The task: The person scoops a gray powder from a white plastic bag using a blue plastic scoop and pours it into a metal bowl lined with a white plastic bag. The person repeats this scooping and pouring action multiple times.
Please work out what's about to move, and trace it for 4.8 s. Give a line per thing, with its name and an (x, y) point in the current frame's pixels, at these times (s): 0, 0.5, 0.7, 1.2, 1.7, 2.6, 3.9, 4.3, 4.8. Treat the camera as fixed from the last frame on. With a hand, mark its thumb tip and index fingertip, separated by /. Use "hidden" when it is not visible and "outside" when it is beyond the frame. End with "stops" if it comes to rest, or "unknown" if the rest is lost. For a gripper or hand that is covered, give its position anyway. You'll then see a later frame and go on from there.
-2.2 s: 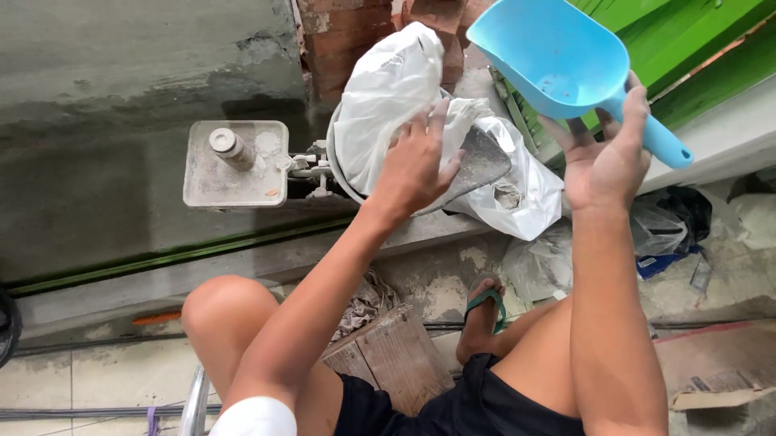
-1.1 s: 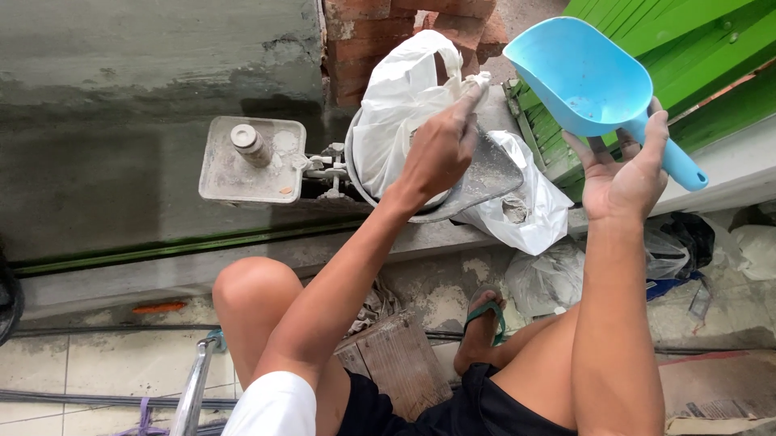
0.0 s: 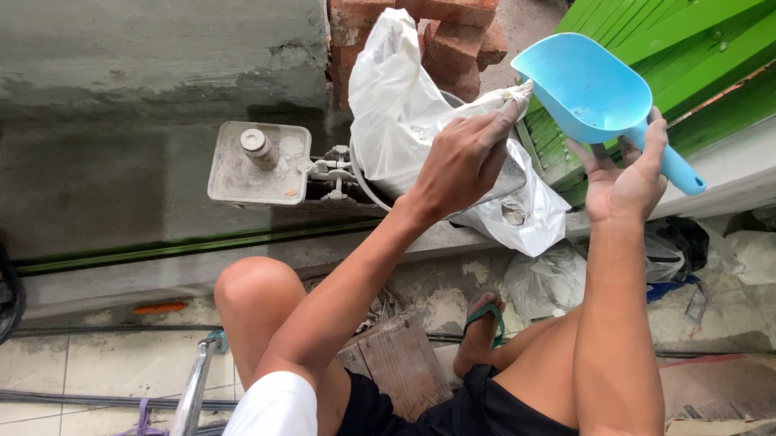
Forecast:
blue plastic scoop: (597, 98) (604, 108) (601, 127) (554, 199) (529, 200) (519, 195) (600, 205) (586, 211) (577, 210)
translucent white plastic bag with gray powder: (403, 115) (398, 119) (401, 131) (408, 137) stops
crumpled white plastic bag of gray powder: (518, 208) (518, 208) (518, 208) (518, 208) (513, 178) (509, 171) (539, 210) (520, 191) (521, 183)
left hand: (502, 140)/(520, 98) (500, 144)/(519, 107) (506, 151)/(514, 143) (543, 254)/(501, 252) (484, 198)/(464, 196) (485, 195)/(467, 201) (524, 248)/(520, 227) (573, 235)/(545, 228) (554, 213)/(533, 218)
right hand: (659, 125)/(647, 114) (665, 132)/(651, 125) (661, 142)/(652, 137) (561, 189)/(571, 179) (534, 196)/(536, 186) (534, 200)/(528, 195) (641, 231)/(635, 219) (621, 239)/(616, 227) (610, 234)/(603, 225)

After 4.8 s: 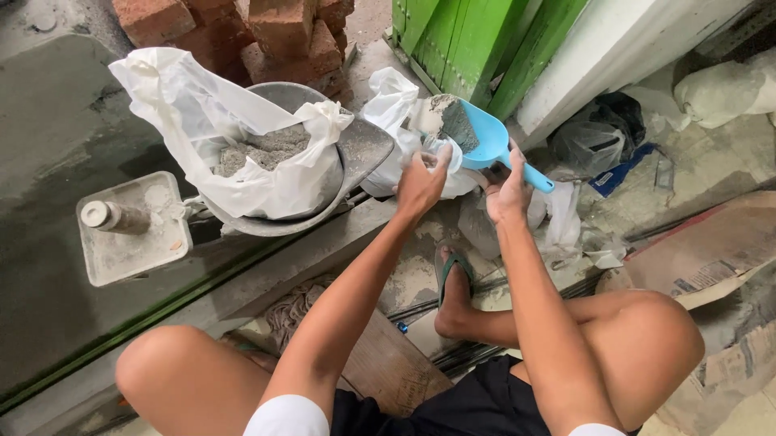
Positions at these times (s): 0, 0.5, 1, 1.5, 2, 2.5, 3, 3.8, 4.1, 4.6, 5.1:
blue plastic scoop: (478, 136) (470, 132) (480, 141) (494, 136) (504, 122) (532, 97) (479, 65) (222, 189) stops
translucent white plastic bag with gray powder: (242, 143) (242, 143) (242, 143) (242, 143) (242, 143) (242, 143) (242, 143) (194, 157) (210, 163) (214, 155) (214, 155)
crumpled white plastic bag of gray powder: (406, 133) (404, 132) (410, 139) (418, 138) (416, 134) (423, 136) (418, 142) (418, 142) (402, 155) (420, 144) (414, 140)
left hand: (451, 150)/(440, 161) (460, 147)/(450, 160) (406, 149)/(412, 151) (416, 159)/(418, 166) (430, 165)/(428, 169) (413, 163)/(415, 169) (418, 242)/(421, 235) (87, 145)/(118, 149) (73, 161)/(86, 161) (153, 325)/(186, 341) (422, 157)/(402, 176)
right hand: (517, 147)/(511, 138) (506, 142)/(504, 132) (520, 150)/(513, 140) (536, 148)/(528, 137) (557, 130)/(545, 118) (595, 114)/(582, 103) (555, 77)/(534, 66) (240, 209)/(189, 132) (426, 145)/(421, 146) (440, 182)/(437, 186) (434, 199)/(432, 193)

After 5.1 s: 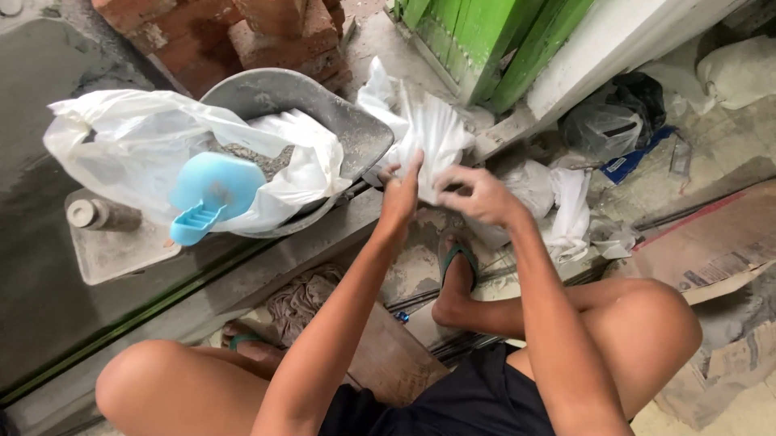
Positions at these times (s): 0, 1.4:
crumpled white plastic bag of gray powder: (418, 133) (415, 165)
left hand: (426, 154)/(405, 171) (408, 191)/(377, 190)
right hand: (438, 199)/(436, 192) (438, 160)/(440, 167)

